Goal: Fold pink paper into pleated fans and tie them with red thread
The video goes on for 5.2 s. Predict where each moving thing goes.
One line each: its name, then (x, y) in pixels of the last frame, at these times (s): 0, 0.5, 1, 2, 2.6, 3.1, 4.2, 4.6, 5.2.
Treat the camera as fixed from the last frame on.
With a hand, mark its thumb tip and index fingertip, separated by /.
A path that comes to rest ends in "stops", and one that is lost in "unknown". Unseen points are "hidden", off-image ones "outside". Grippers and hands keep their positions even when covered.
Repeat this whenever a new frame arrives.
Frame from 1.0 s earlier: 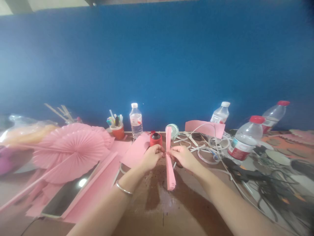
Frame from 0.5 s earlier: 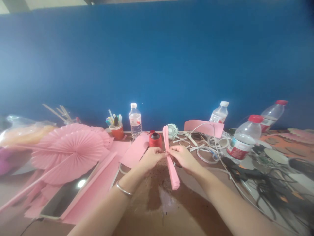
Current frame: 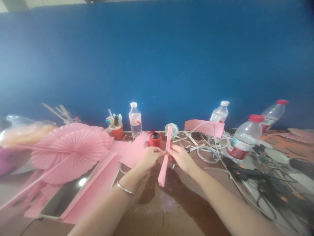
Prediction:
pleated pink paper fan: (166, 155) (166, 155) (165, 154) (165, 154) (173, 179) hidden (161, 149) (161, 150) (165, 151)
red thread: (167, 153) (167, 152) (166, 151) (166, 151) (172, 167) (164, 151) stops
left hand: (167, 151)/(164, 157) (167, 151)/(166, 157) (166, 149)/(163, 155) (165, 150)/(164, 155) (172, 176)/(172, 179) unknown
right hand: (168, 150)/(169, 155) (168, 150)/(170, 151) (168, 152)/(168, 153) (166, 151)/(170, 154) (172, 156)/(173, 158) (172, 158)/(174, 163) (166, 150)/(165, 153) (167, 156)/(163, 154) (169, 153)/(165, 151)

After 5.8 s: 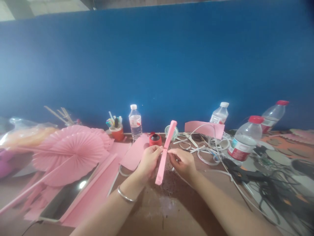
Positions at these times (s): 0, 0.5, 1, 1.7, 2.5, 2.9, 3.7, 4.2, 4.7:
pleated pink paper fan: (165, 151) (164, 151) (166, 157) (154, 147) (144, 137) (163, 150) stops
red thread: (165, 149) (165, 148) (169, 156) (161, 149) (161, 148) (162, 149) stops
left hand: (165, 147)/(164, 153) (165, 147)/(163, 151) (168, 155)/(166, 160) unknown
right hand: (171, 154)/(167, 154) (168, 150)/(167, 150) (169, 152)/(169, 154) (172, 153)/(173, 155) (181, 173)/(180, 169) (163, 150)/(164, 149) (165, 153)/(162, 154) stops

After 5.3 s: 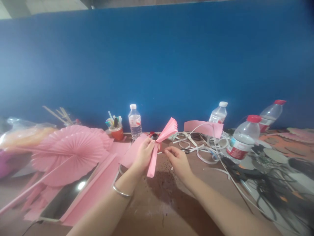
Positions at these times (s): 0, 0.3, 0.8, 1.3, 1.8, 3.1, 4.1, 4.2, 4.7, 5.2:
pleated pink paper fan: (157, 144) (162, 148) (161, 148) (163, 150) (166, 151) (167, 154) stops
red thread: (161, 147) (165, 148) (166, 150) (164, 149) (165, 148) (166, 152) stops
left hand: (156, 140)/(156, 147) (162, 144)/(161, 149) (163, 144)/(161, 151) (164, 147)/(163, 153) (163, 148)/(163, 150) (165, 152)/(165, 153) (165, 149)/(163, 154) (164, 149)/(162, 154) (163, 151)/(162, 156) (162, 149)/(160, 153)
right hand: (165, 151)/(163, 153) (167, 148)/(167, 151) (171, 149)/(174, 151) (166, 149)/(164, 151) (167, 148)/(169, 151) (168, 153)/(168, 155) stops

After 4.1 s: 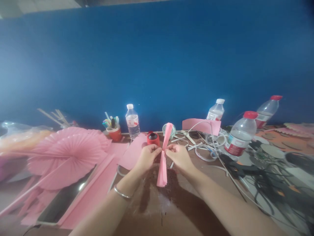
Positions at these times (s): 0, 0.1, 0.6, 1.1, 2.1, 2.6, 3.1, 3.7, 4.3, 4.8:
pleated pink paper fan: (163, 153) (164, 153) (163, 152) (163, 153) (160, 150) (164, 161) (159, 157) (150, 143) (159, 149) (159, 150)
red thread: (164, 150) (164, 150) (164, 149) (163, 150) (162, 148) (165, 159) (161, 154) (161, 143) (161, 149) (160, 147)
left hand: (162, 148)/(160, 153) (161, 149)/(159, 153) (160, 151)/(159, 155) (159, 149)/(158, 153) (162, 145)/(158, 150) (165, 159)/(163, 162) (158, 156)/(156, 161) (150, 142)/(150, 144) (157, 147)/(155, 151) (158, 145)/(158, 151)
right hand: (166, 151)/(166, 154) (167, 150)/(167, 154) (166, 149)/(166, 152) (165, 151)/(165, 153) (165, 147)/(166, 150) (163, 156)/(164, 156) (168, 152)/(167, 156) (180, 152)/(173, 150) (164, 150)/(165, 152) (165, 150)/(162, 151)

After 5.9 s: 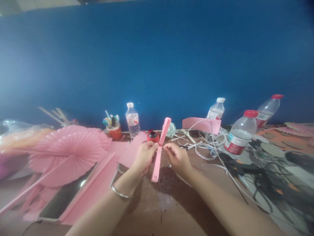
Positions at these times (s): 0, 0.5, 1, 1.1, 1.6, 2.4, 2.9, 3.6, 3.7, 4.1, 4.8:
pleated pink paper fan: (160, 148) (161, 149) (163, 151) (163, 151) (164, 151) (164, 152) (161, 149) (167, 168) (165, 167) (155, 147) (150, 144)
red thread: (161, 146) (162, 147) (162, 148) (162, 148) (160, 147) (163, 149) (162, 146) (167, 159) (164, 159) (158, 149) (159, 148)
left hand: (160, 144)/(158, 150) (161, 145)/(157, 151) (159, 145)/(158, 150) (159, 145)/(158, 150) (155, 144)/(156, 146) (163, 149)/(162, 150) (162, 146)/(160, 147) (165, 164)/(164, 166) (163, 163)/(161, 165) (156, 145)/(156, 147) (152, 140)/(152, 143)
right hand: (166, 149)/(163, 150) (164, 148)/(162, 148) (164, 148)/(164, 150) (163, 148)/(164, 151) (165, 149)/(165, 151) (166, 149)/(166, 152) (165, 147)/(164, 149) (169, 149)/(168, 152) (166, 153)/(167, 156) (164, 152)/(163, 156) (166, 155)/(166, 158)

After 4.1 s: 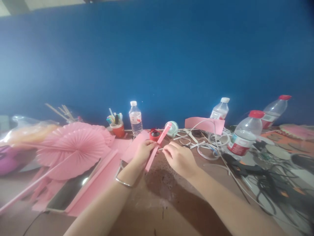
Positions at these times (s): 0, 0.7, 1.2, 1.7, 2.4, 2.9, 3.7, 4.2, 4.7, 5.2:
pleated pink paper fan: (158, 145) (153, 141) (155, 141) (159, 144) (161, 144) (164, 143) (164, 145) (169, 154) (167, 154) (159, 150)
red thread: (160, 147) (161, 146) (168, 140) (161, 144) (161, 144) (161, 143) (162, 146) (169, 148) (166, 149) (161, 148)
left hand: (158, 143)/(159, 146) (155, 138)/(155, 141) (156, 138)/(155, 141) (160, 142)/(157, 145) (160, 141)/(158, 145) (160, 142)/(160, 145) (162, 141)/(161, 145) (169, 149)/(168, 153) (166, 152)/(166, 155) (160, 145)/(159, 149)
right hand: (166, 150)/(166, 154) (168, 153)/(168, 156) (187, 146)/(183, 145) (163, 147)/(164, 151) (166, 151)/(162, 146) (165, 153)/(161, 144) (165, 156)/(160, 156) (172, 146)/(172, 149) (169, 149)/(169, 156) (168, 156)/(165, 157)

